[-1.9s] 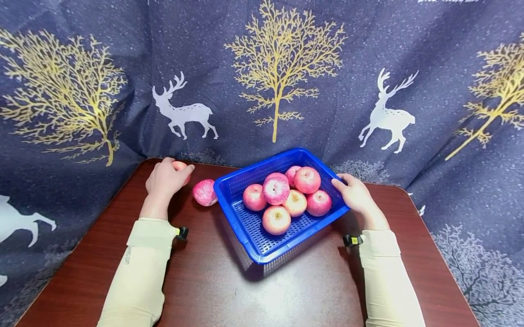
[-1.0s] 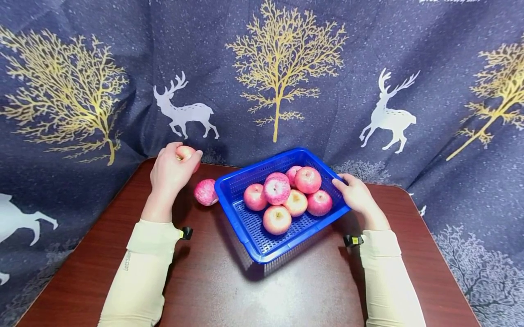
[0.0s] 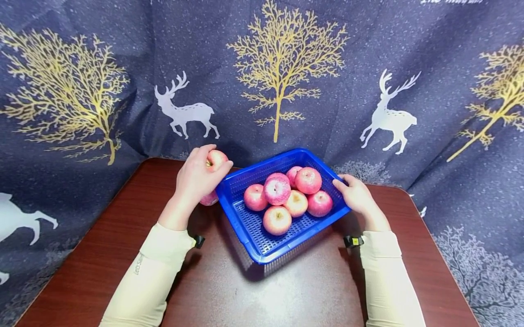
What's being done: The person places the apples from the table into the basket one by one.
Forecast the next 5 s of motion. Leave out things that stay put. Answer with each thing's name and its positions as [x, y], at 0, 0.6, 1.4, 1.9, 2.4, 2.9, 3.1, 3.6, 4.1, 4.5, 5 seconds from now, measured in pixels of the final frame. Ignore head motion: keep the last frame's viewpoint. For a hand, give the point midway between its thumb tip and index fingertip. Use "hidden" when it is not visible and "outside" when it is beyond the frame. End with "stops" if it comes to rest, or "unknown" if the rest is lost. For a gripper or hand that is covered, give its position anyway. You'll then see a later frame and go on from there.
red and yellow apple: [215, 163] [235, 175] [250, 196] [251, 203] [251, 206] [251, 207] [252, 208] stops
left hand: [220, 153] [242, 169] [257, 195] [262, 204] [261, 209] [261, 210] [260, 213] [259, 216] [259, 217] [260, 209] [243, 184]

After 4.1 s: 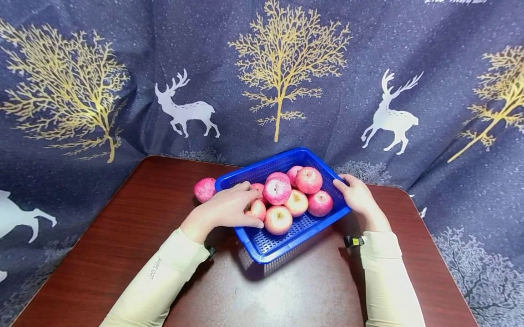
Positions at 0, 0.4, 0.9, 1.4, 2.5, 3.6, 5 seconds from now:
mottled pink-red apple: [206, 190] [206, 190] [206, 190] [206, 190] [206, 190] [210, 189] [199, 172]
left hand: [259, 216] [261, 208] [244, 183] [220, 162] [208, 177] [221, 194] [205, 169]

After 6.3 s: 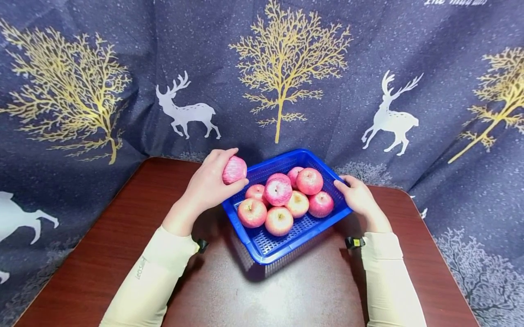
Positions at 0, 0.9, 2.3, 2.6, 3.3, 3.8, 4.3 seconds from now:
mottled pink-red apple: [233, 171] [265, 196] [295, 213] [300, 214] [303, 216] stops
left hand: [240, 166] [276, 197] [303, 221] [308, 220] [312, 223] [314, 223] [306, 217]

